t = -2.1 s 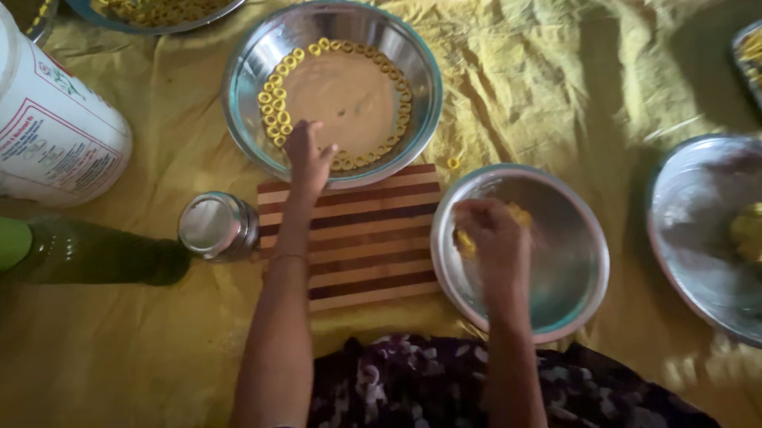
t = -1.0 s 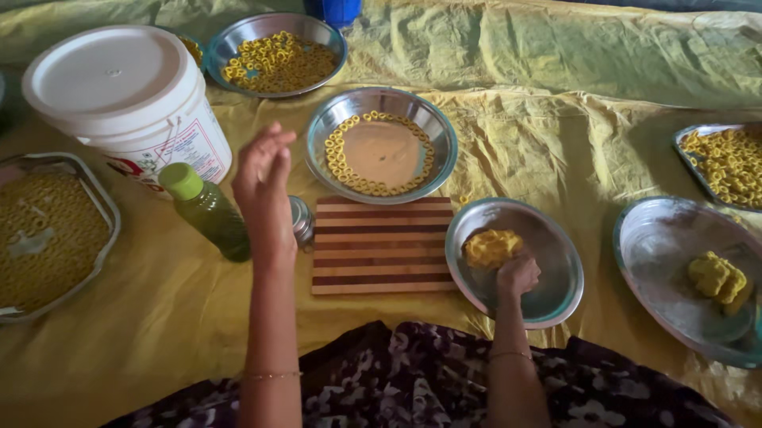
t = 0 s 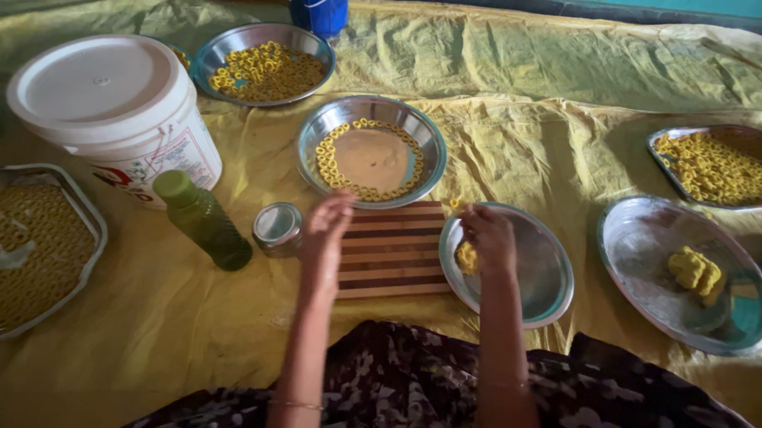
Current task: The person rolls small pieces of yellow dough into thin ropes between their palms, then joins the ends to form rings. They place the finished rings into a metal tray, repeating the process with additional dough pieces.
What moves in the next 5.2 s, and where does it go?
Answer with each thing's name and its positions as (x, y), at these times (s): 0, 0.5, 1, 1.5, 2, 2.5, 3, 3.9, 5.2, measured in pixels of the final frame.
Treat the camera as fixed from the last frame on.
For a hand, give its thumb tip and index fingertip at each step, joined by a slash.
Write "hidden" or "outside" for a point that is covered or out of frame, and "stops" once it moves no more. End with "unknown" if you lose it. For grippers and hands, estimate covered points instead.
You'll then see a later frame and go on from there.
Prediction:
small piece of yellow dough: (468, 210) (419, 221) (352, 237) (355, 238) (359, 239) (358, 239) (358, 239) hidden (407, 266)
left hand: (353, 210)/(350, 194) (345, 203)/(347, 184) (332, 204)/(350, 183) (338, 200)/(358, 176) (313, 201)/(367, 174) (341, 200)/(350, 172) (332, 198)/(365, 175) (358, 235)/(392, 201) (362, 219)/(430, 205)
right hand: (467, 209)/(461, 211) (359, 246)/(351, 236) (359, 239)/(360, 224) (358, 236)/(362, 222) (366, 239)/(365, 221) (358, 244)/(360, 231) (382, 224)/(381, 215) (369, 250)/(394, 192) (436, 196)/(450, 165)

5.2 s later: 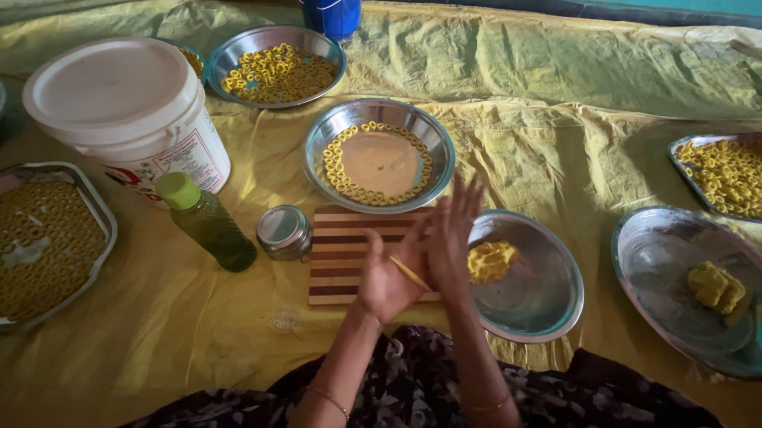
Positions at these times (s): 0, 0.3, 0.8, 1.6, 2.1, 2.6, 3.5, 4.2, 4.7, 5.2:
left hand: (363, 225)/(433, 211) (352, 230)/(399, 200) (349, 227)/(403, 202) (360, 227)/(417, 211) (365, 229)/(416, 216) (372, 222)/(432, 213) (381, 227)/(413, 208) (357, 225)/(425, 215) (342, 227)/(397, 206) (351, 231)/(406, 215)
right hand: (439, 202)/(454, 170) (391, 232)/(406, 194) (381, 230)/(410, 195) (396, 221)/(420, 190) (399, 221)/(421, 192) (433, 209)/(449, 183) (386, 224)/(402, 195) (409, 212)/(428, 180) (376, 232)/(394, 196) (385, 224)/(416, 186)

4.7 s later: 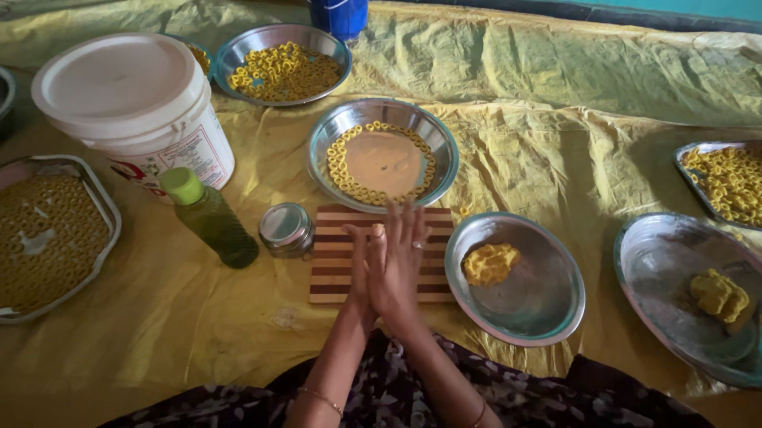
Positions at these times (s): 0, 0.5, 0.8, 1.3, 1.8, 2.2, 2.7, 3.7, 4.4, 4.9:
left hand: (344, 228)/(399, 208) (354, 232)/(408, 218) (350, 229)/(404, 213) (361, 231)/(401, 206) (364, 229)/(406, 209) (351, 224)/(413, 213) (365, 229)/(405, 209) (361, 231)/(410, 218) (367, 232)/(417, 216) (358, 228)/(427, 220)
right hand: (378, 234)/(397, 198) (387, 226)/(419, 188) (374, 226)/(416, 189) (368, 240)/(391, 205) (387, 227)/(406, 193) (412, 216)/(439, 184) (376, 236)/(390, 203) (400, 227)/(420, 194) (408, 220)/(431, 192) (407, 214)/(428, 181)

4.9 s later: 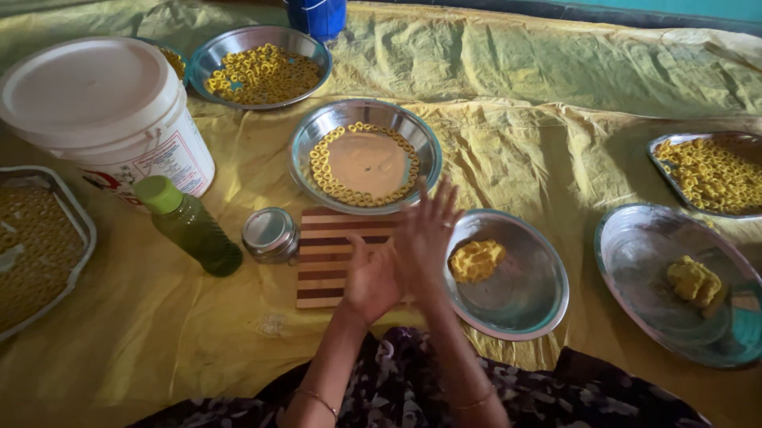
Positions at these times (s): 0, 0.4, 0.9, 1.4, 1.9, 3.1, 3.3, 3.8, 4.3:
small piece of yellow dough: hidden hidden (342, 254) (332, 248) (397, 226) (401, 227) (409, 224) (414, 225) (403, 225)
left hand: (347, 229)/(415, 219) (350, 231)/(399, 211) (279, 219)/(330, 171) (281, 204)/(315, 160) (376, 216)/(401, 222) (400, 228)/(400, 222) (404, 233)/(404, 221) (411, 236)/(411, 229) (405, 230)/(401, 227)
right hand: (396, 214)/(416, 181) (371, 227)/(395, 203) (378, 241)/(379, 212) (352, 266)/(355, 240) (411, 222)/(413, 210) (412, 240)/(416, 231) (416, 235)/(421, 227) (418, 231)/(425, 225) (427, 231)/(434, 220)

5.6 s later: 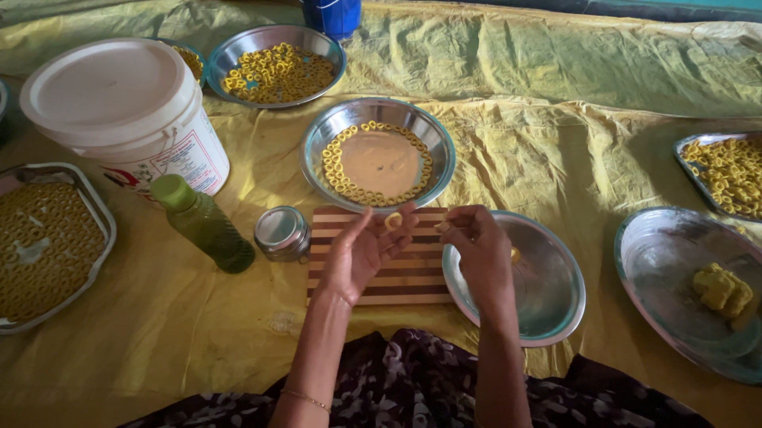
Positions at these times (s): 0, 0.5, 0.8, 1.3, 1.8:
small piece of yellow dough: (394, 221) (378, 219) hidden hidden hidden
left hand: (372, 215)/(400, 208) (364, 223)/(373, 218) (364, 220)/(361, 217) (384, 191)/(387, 188) (377, 195)/(388, 191)
right hand: (446, 228)/(451, 216) (446, 228)/(450, 218) (407, 246)/(403, 246) (394, 265)/(393, 268) (394, 266)/(392, 267)

